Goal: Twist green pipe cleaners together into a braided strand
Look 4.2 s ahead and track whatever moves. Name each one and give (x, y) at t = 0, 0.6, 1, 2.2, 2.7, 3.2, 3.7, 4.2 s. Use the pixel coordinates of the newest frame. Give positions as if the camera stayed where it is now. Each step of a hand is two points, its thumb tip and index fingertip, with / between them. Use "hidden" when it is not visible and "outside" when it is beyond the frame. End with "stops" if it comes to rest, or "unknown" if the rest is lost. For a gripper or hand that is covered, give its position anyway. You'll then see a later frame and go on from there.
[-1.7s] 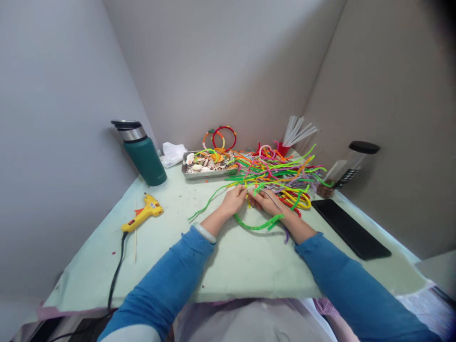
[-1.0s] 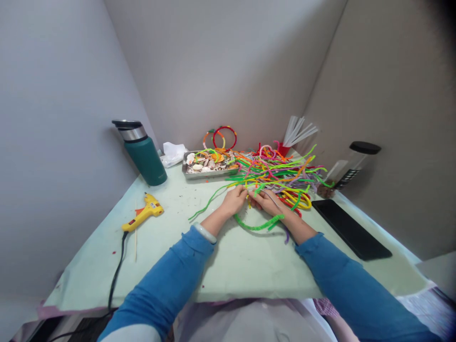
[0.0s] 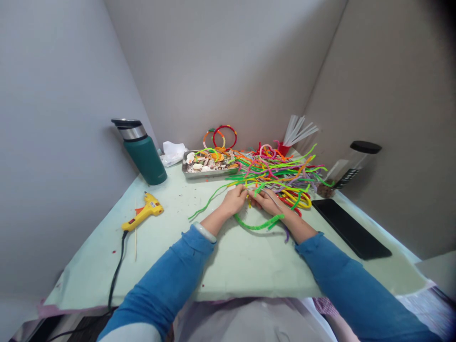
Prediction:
right hand: (250, 194)/(253, 204) (249, 194)/(253, 204) (249, 193)/(253, 204) (251, 191)/(254, 203) (251, 192)/(253, 202) (250, 193)/(254, 201) (250, 195)/(249, 191) (250, 194)/(251, 195)

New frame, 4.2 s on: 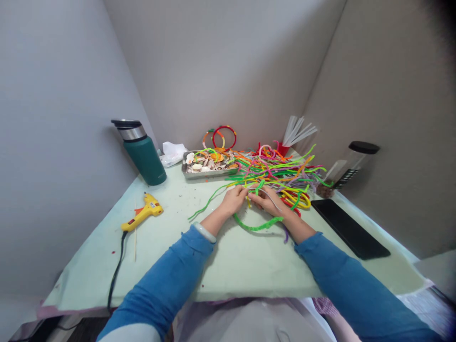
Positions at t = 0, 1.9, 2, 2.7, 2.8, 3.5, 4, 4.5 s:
green twisted pipe cleaner strand: (254, 229) (251, 225) (252, 224) (253, 225) (253, 225) (253, 222) stops
right hand: (250, 195)/(251, 195) (247, 201)/(253, 208) (248, 200)/(252, 207) (248, 201)/(249, 201) (249, 201)/(248, 200) (251, 198)/(243, 193) (246, 198)/(241, 188) (246, 198)/(247, 191)

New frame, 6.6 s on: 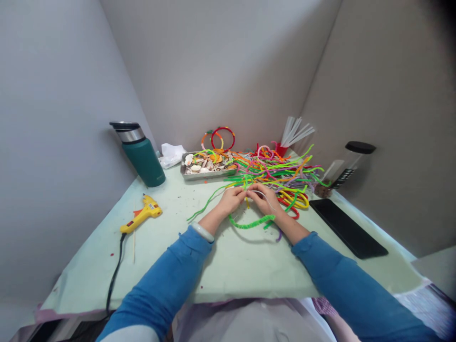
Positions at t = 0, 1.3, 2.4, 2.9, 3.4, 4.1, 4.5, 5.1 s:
left hand: (248, 193)/(244, 201) (245, 191)/(243, 200) (245, 190)/(246, 198) (245, 190)/(244, 189) stops
right hand: (249, 192)/(249, 193) (250, 192)/(244, 189) (250, 191)/(245, 190) (250, 191)/(245, 191) (251, 191)/(247, 196) (251, 190)/(252, 201) stops

